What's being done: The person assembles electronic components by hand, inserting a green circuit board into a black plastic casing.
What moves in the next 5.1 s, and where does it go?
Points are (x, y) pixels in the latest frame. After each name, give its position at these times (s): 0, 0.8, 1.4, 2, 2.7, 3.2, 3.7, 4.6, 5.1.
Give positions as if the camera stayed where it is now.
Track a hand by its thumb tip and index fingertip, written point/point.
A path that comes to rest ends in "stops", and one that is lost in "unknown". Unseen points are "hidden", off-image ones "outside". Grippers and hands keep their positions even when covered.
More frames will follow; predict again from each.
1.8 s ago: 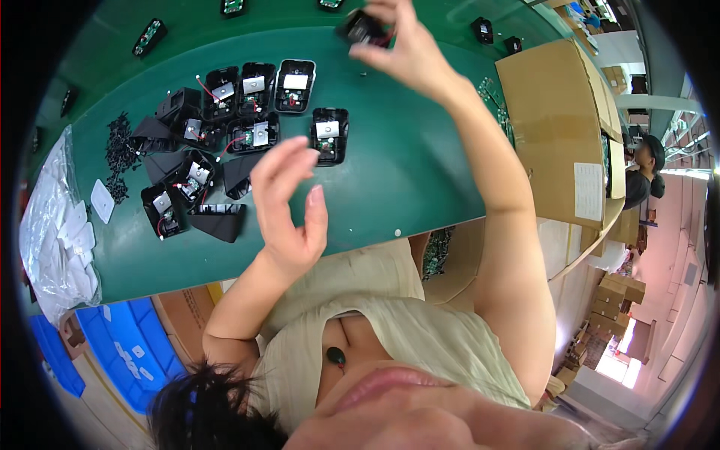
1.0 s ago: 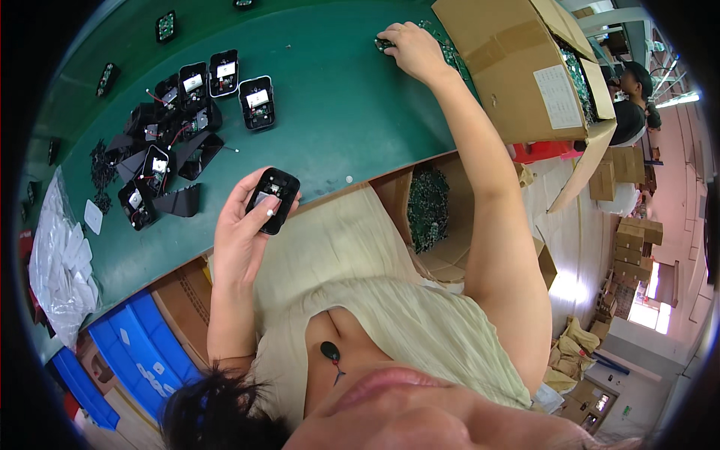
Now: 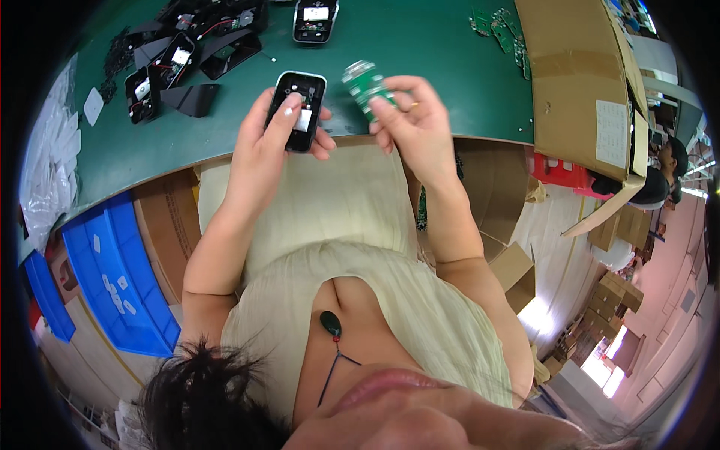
black plastic casing: (296, 110) (295, 105) (312, 117) (308, 142) (283, 135) (271, 138) (276, 136) (280, 137) (270, 124)
green circuit board: (369, 91) (316, 112) (318, 106) (325, 127) (308, 123) (298, 128) (295, 126) (292, 115) (286, 116)
left hand: (296, 91)/(311, 95) (294, 91)/(302, 89) (314, 121)/(316, 79) (327, 129)/(330, 111) (310, 127)/(299, 102) (293, 126)/(286, 104) (292, 133)/(292, 89) (297, 138)/(304, 90) (288, 123)/(287, 87)
right hand: (366, 109)/(371, 101) (322, 134)/(343, 107) (333, 121)/(350, 95) (332, 121)/(337, 105) (341, 124)/(338, 120) (326, 130)/(320, 114) (326, 129)/(330, 119) (327, 138)/(322, 133) (317, 126)/(315, 112)

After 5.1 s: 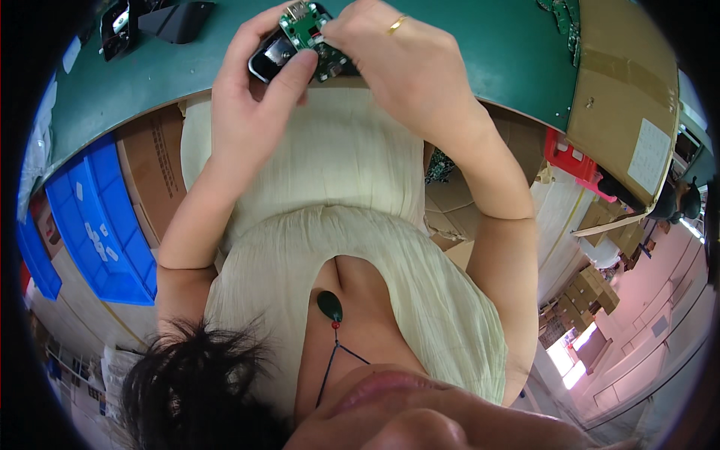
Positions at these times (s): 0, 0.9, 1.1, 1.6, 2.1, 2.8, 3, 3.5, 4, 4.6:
black plastic casing: (281, 52) (291, 36) (300, 35) (294, 34) (298, 35) (306, 32) (309, 23) hidden hidden hidden
green circuit board: (313, 40) (308, 54) (304, 67) (325, 34) (316, 35) (311, 31) (319, 18) hidden hidden hidden
left hand: (306, 52)/(310, 9) (292, 30)/(305, 10) (292, 40)/(305, 15) (278, 23)/(294, 1) (276, 41)/(287, 4) (300, 28)/outside (305, 18)/outside unknown
right hand: (342, 60)/(344, 43) (336, 75)/(333, 48) (337, 78)/(323, 61) (348, 52)/(340, 34) (341, 57)/(330, 37) (320, 41)/outside (325, 31)/outside unknown

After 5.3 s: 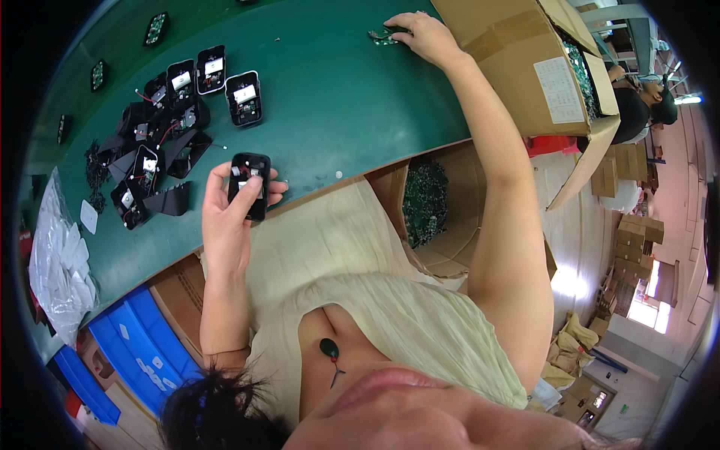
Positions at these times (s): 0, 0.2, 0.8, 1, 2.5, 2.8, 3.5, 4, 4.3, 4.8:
black plastic casing: (249, 186) (250, 184) (257, 173) (256, 184) (261, 207) (247, 215) (242, 221) (242, 215) (246, 215) (255, 211)
green circuit board: (390, 30) (368, 22) (288, 151) (270, 167) (278, 184) (267, 192) (271, 204) (264, 194) stops
left hand: (255, 172)/(253, 161) (255, 173)/(255, 164) (261, 166)/(256, 152) (262, 170)/(255, 154) (274, 190)/(271, 174) (259, 201)/(246, 173) (257, 207)/(256, 186) (256, 198)/(246, 177) (258, 196)/(246, 176) (264, 201)/(253, 176)
right hand: (396, 31)/(388, 20) (384, 24)/(380, 15) (314, 137)/(306, 131) (295, 155)/(289, 146) (283, 177)/(278, 149) (290, 184)/(285, 182) (296, 183)/(284, 181) (287, 187)/(284, 184) (287, 194)/(283, 186) (287, 196)/(281, 182)

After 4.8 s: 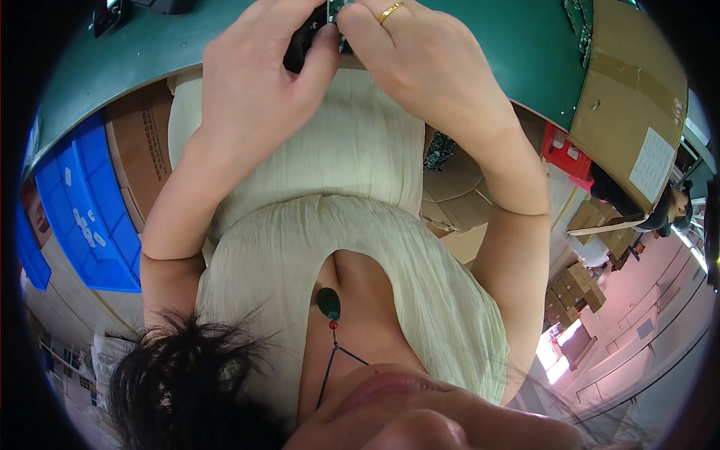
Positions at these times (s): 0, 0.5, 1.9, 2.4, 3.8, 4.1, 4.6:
black plastic casing: (304, 39) (293, 12) outside outside hidden hidden hidden
green circuit board: (336, 18) outside outside outside hidden hidden hidden
left hand: (327, 32)/outside outside outside outside outside outside outside
right hand: (363, 44)/(368, 23) (347, 7)/outside (356, 7)/(368, 4) outside unknown

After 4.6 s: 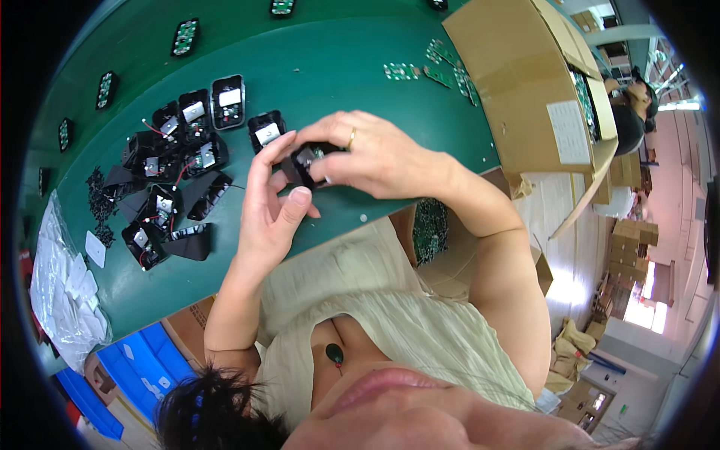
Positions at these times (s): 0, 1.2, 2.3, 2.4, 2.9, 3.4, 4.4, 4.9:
black plastic casing: (308, 164) (281, 237) (276, 220) (278, 221) (281, 220) (283, 219) (297, 249) (275, 240)
green circuit board: (402, 71) (353, 127) (307, 241) (298, 244) (292, 244) (294, 237) (308, 244) (296, 231)
left hand: (306, 182)/(285, 129) (277, 232)/(286, 218) (269, 218)/(276, 212) (269, 220)/(273, 210) (270, 222)/(275, 211) (272, 221)/(276, 210) (315, 243)/(304, 229) (286, 233)/(278, 220)
right hand: (333, 178)/(322, 171) (344, 132)/(346, 129) (325, 251)/(326, 228) (316, 253)/(317, 229) (310, 253)/(312, 231) (309, 243)/(313, 223) (310, 240)/(305, 228) (312, 219)/(311, 214)

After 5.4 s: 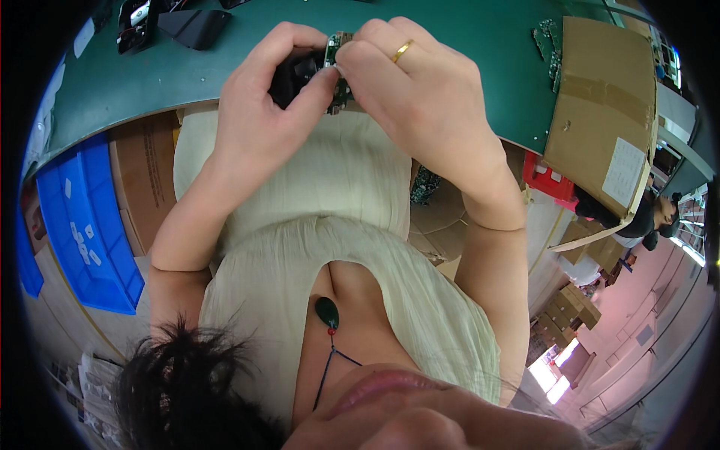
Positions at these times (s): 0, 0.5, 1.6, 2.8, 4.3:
black plastic casing: (298, 79) (285, 67) (290, 70) (313, 52) (326, 49)
green circuit board: (336, 71) (328, 63) (322, 55) (325, 74) (333, 47)
left hand: (326, 68)/(324, 49) (315, 57)/(311, 38) (309, 62)/(307, 35) (304, 50)/(311, 32) (339, 30)/(334, 10)
right hand: (361, 73)/(357, 64) (354, 67)/(361, 58) (338, 63)/(338, 52) (336, 87)/(340, 75) (347, 57)/outside

